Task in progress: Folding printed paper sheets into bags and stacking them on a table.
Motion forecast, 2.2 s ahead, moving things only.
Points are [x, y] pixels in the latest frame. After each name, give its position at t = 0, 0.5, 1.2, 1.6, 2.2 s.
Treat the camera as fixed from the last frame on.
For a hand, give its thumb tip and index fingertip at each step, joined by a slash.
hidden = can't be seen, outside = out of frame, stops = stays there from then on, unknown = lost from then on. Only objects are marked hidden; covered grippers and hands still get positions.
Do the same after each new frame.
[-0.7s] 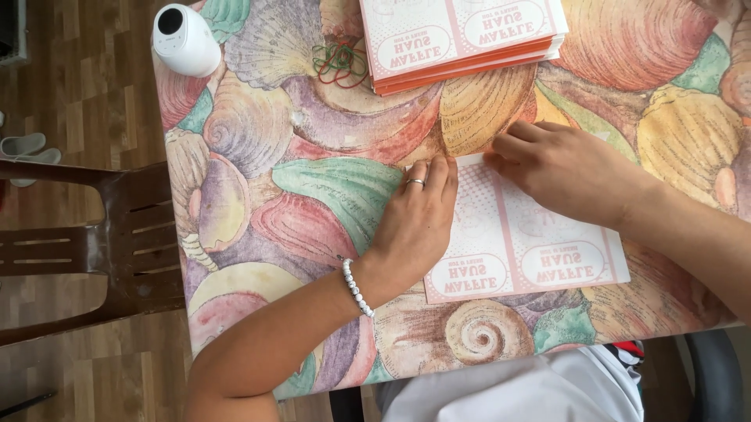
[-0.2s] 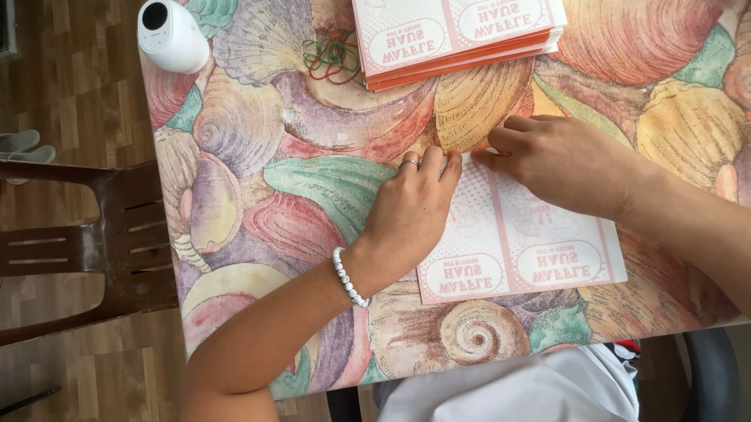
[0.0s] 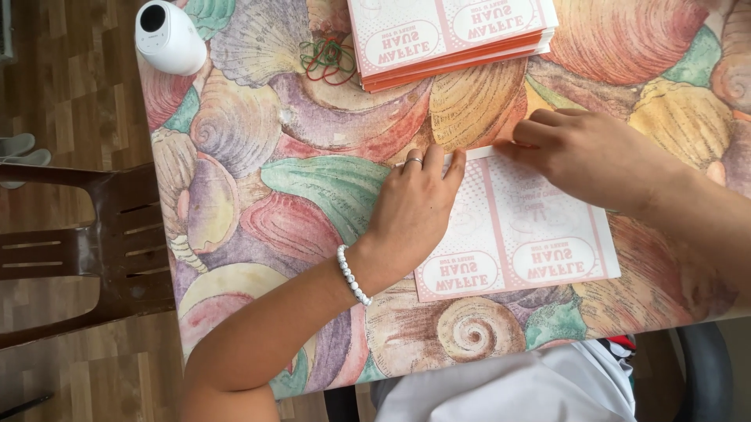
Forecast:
left hand: [436, 181]/[460, 151] [448, 176]/[483, 145] [458, 178]/[499, 143] [459, 176]/[497, 146] [460, 179]/[488, 146]
right hand: [536, 157]/[502, 147] [543, 150]/[502, 144] [569, 147]/[524, 139] [589, 149]/[560, 145] [547, 168]/[516, 156]

